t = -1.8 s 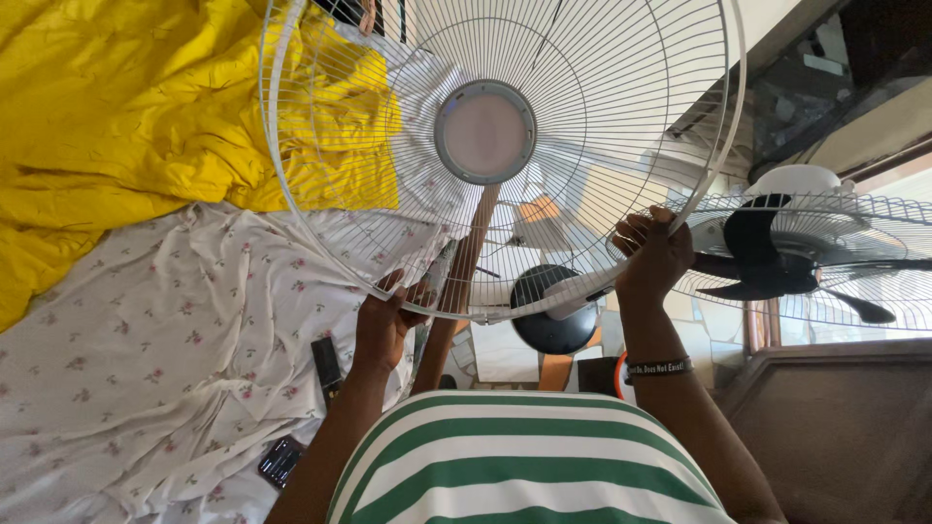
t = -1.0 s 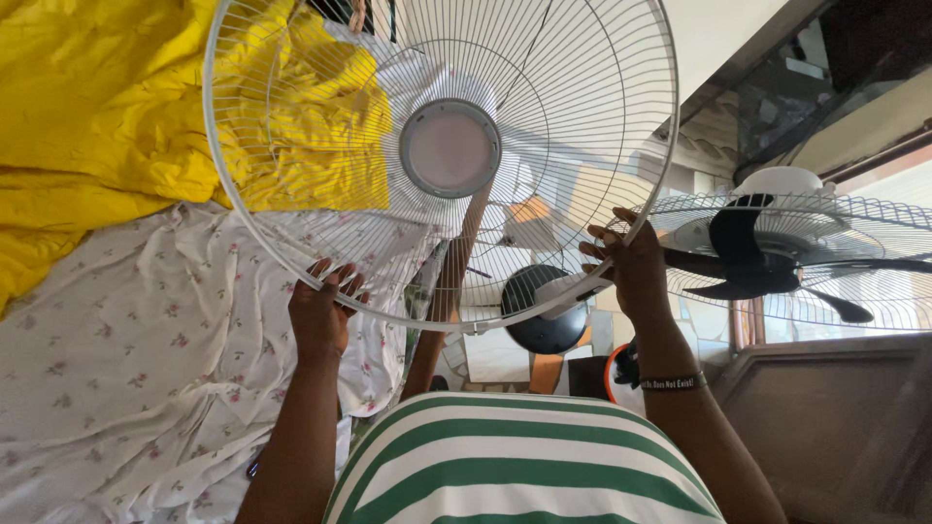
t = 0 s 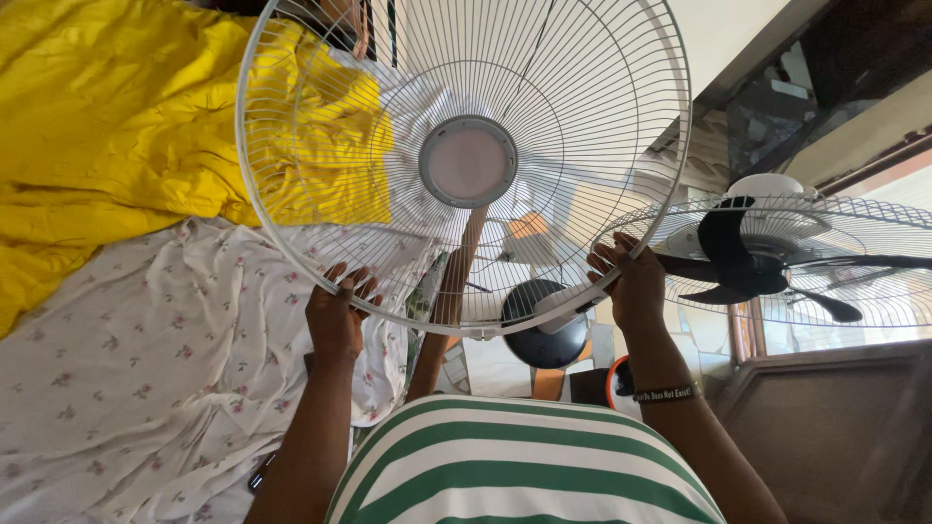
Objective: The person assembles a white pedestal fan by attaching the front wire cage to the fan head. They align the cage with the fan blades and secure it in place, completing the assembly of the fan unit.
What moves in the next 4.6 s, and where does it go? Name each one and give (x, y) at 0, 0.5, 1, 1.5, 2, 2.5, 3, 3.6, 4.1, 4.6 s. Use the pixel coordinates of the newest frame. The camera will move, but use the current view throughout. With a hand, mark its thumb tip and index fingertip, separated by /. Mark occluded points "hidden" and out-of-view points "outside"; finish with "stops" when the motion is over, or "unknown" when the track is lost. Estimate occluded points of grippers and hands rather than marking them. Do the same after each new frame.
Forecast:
round wire front fan grille: (467, 160) (455, 148) (454, 153) (458, 162) (445, 205) (444, 234) (468, 256) (457, 287) (457, 287) (478, 332)
white plastic fan rim ring: (463, 128) (440, 107) (443, 116) (448, 136) (439, 186) (437, 238) (460, 237) (485, 229) (465, 219) (466, 247)
left hand: (349, 283)/(343, 266) (333, 273)/(327, 255) (333, 278)/(327, 261) (340, 283)/(336, 266) (309, 298)/(310, 280) (279, 296)/(280, 279) (298, 291)/(303, 274) (330, 271)/(324, 257) (268, 266)/(266, 246) (402, 263)/(414, 236)
right hand: (619, 249)/(616, 236) (619, 239)/(606, 231) (635, 232)/(619, 221) (632, 233)/(617, 225) (628, 232)/(626, 227) (622, 236)/(620, 231) (651, 217)/(649, 221) (644, 230)/(654, 214) (705, 217)/(698, 205) (523, 292)/(524, 233)

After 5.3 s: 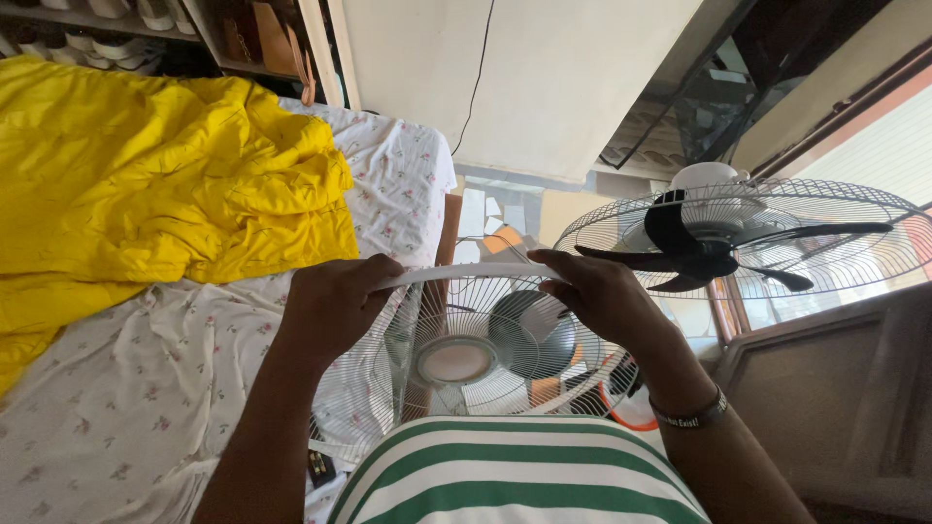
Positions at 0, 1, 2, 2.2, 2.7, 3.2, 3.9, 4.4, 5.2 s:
round wire front fan grille: (456, 360) (491, 356) (493, 344) (486, 341) (486, 346) (478, 351) (478, 352) (486, 350) (492, 351)
white plastic fan rim ring: (469, 272) (488, 324) (502, 323) (492, 319) (494, 326) (480, 329) (480, 329) (492, 325) (496, 327)
left hand: (397, 286)/(398, 271) (403, 268)/(403, 263) (356, 298)/(345, 290) (352, 286)/(345, 279) (382, 254)/(369, 247) (372, 263)/(356, 263) (379, 265)/(363, 268) (387, 255)/(376, 271) (392, 259)/(389, 261)
right hand: (543, 289)/(533, 257) (597, 278)/(589, 258) (622, 268)/(615, 254) (618, 269)/(609, 255) (623, 284)/(610, 286) (607, 284)/(597, 288) (615, 291)/(603, 292) (624, 289)/(623, 271) (632, 279)/(624, 263)

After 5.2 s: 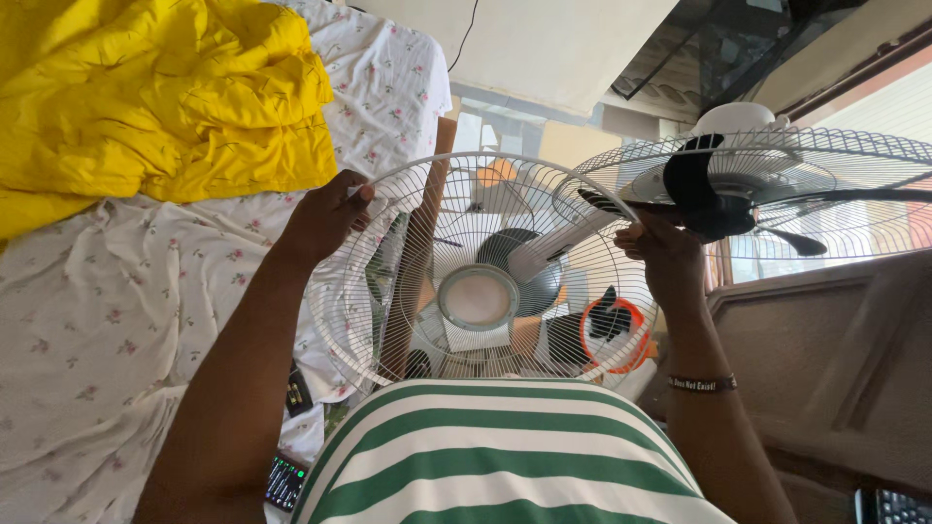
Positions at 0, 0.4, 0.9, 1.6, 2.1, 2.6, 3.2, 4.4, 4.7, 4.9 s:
round wire front fan grille: (478, 295) (478, 295) (480, 296) (483, 298) (482, 298) (489, 302) (492, 302) stops
white plastic fan rim ring: (484, 274) (481, 273) (487, 274) (493, 278) (489, 276) (497, 279) (502, 278) (504, 252) (504, 245) (516, 271)
left hand: (371, 191)/(368, 193) (376, 199)/(362, 184) (383, 192)/(374, 193) (393, 190)/(381, 194) (383, 174)/(388, 182) (390, 180)/(406, 162) (446, 171)/(436, 169) (463, 171)/(462, 164) (435, 170)/(428, 172) (428, 171)/(432, 170)
right hand: (637, 232)/(630, 213) (628, 233)/(631, 222) (612, 219)/(634, 217) (597, 209)/(600, 198) (596, 195)/(595, 177) (601, 200)/(597, 179) (579, 195)/(578, 182) (482, 165)/(496, 166) (495, 162)/(512, 169) (496, 161)/(513, 171)

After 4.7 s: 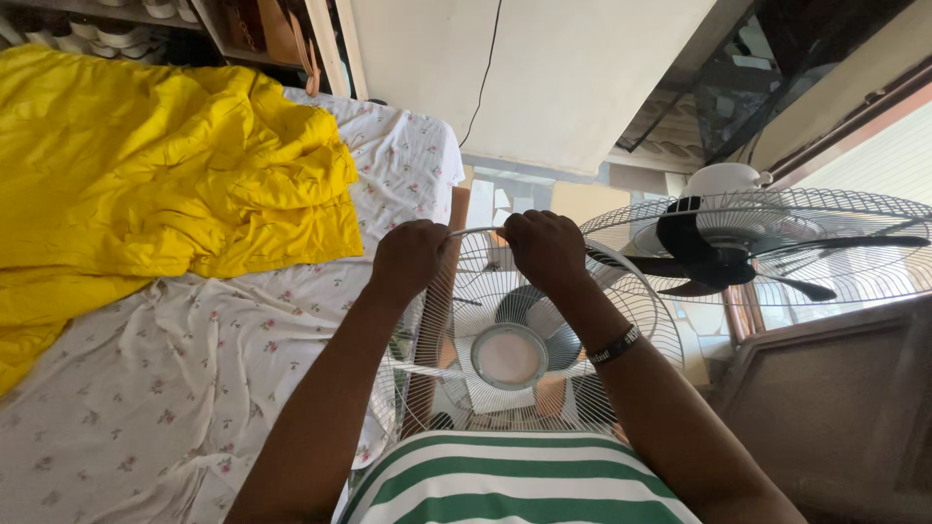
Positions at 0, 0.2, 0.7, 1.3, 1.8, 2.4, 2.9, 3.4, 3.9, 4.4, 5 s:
round wire front fan grille: (508, 355) (509, 359) (506, 363) (496, 353) (565, 312) (703, 295) outside outside outside outside outside
white plastic fan rim ring: (513, 306) (525, 329) (526, 331) (522, 334) (549, 292) (663, 249) outside outside outside outside outside
left hand: (446, 241)/(441, 243) (440, 243)/(444, 241) (453, 247)/(438, 244) (402, 244)/(389, 247) (401, 215)/(387, 217) (452, 158)/(453, 176) (771, 333)/(751, 327) outside outside outside outside
right hand: (499, 232)/(515, 236) (500, 231)/(516, 238) (501, 234)/(510, 236) (607, 269)/(618, 271) (728, 264)/(732, 253) outside/(914, 382) outside outside outside outside outside

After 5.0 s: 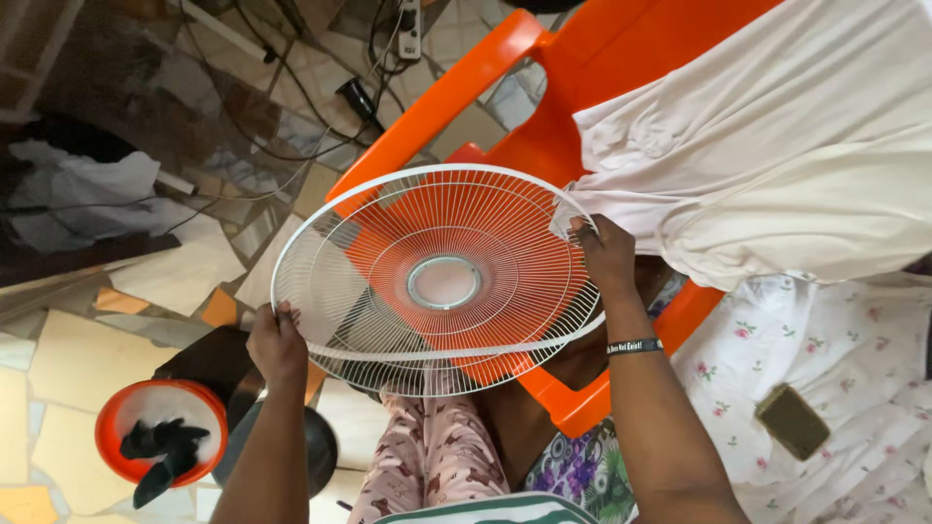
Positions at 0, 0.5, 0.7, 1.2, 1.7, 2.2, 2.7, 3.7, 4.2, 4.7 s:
round wire front fan grille: (443, 281) (398, 284) (378, 277) (378, 277) (374, 329) (371, 325) (377, 317) (374, 307) (359, 331) (390, 315)
white plastic fan rim ring: (440, 262) (403, 264) (387, 294) (424, 270) (408, 310) (383, 313) (388, 305) (375, 311) (379, 306) (404, 291)
left hand: (283, 305)/(286, 315) (252, 347)/(259, 357) (245, 349)/(256, 355) (259, 353)/(266, 359) (267, 349)/(268, 350) (268, 339)/(270, 348) (279, 343)/(263, 329) (284, 360)/(274, 353) (301, 377)/(286, 366) (365, 392)/(360, 403)
right hand: (577, 226)/(578, 228) (571, 274)/(570, 280) (572, 282)/(562, 285) (586, 243)/(579, 240) (440, 247)/(453, 208) (338, 203)/(321, 201) (353, 195)/(335, 189) (265, 338)/(240, 338) (257, 309)/(255, 312) (264, 298)/(264, 302)

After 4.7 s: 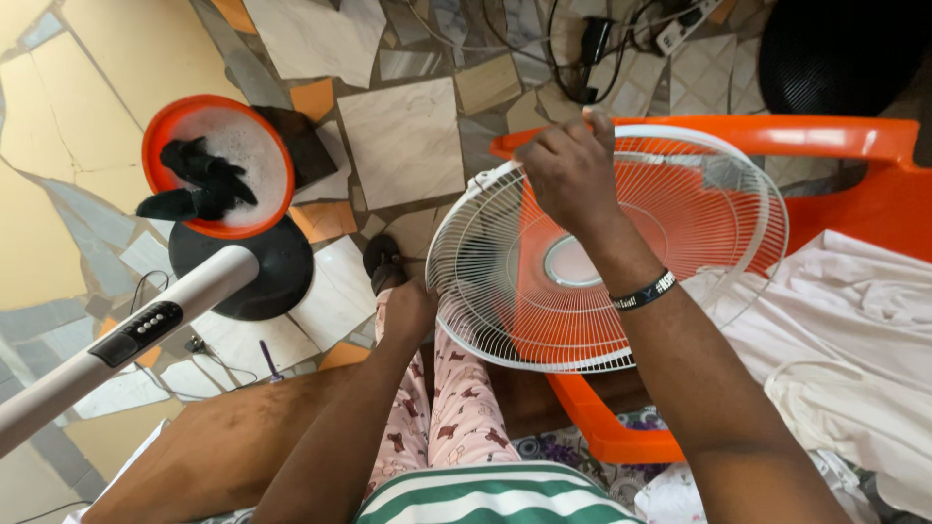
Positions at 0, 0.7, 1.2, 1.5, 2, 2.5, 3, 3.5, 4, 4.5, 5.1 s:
round wire front fan grille: (575, 259) (582, 258) (563, 255) (560, 251) (541, 238) (523, 251) (535, 256) (537, 257) (544, 261) (552, 260) (552, 258)
white plastic fan rim ring: (597, 249) (584, 240) (557, 228) (554, 224) (535, 208) (513, 230) (525, 237) (531, 242) (536, 247) stops
left hand: (438, 289)/(424, 293) (427, 286)/(415, 294) (420, 286)/(410, 296) (415, 284)/(408, 286) (388, 273)/(384, 275) (367, 270)/(362, 275) (372, 268)/(364, 276) (370, 264)/(365, 269) (370, 264)/(362, 265) (373, 263)/(364, 262) (378, 264)/(367, 259)
right hand: (525, 158)/(522, 160) (483, 366)/(477, 377) (532, 365)/(530, 364) (534, 367)/(534, 367) (553, 360)/(555, 360) (628, 326)/(628, 327) (667, 306)/(671, 309) (680, 290)/(691, 295) (695, 242)/(704, 236) (671, 190)/(692, 189) (647, 172)/(671, 159)

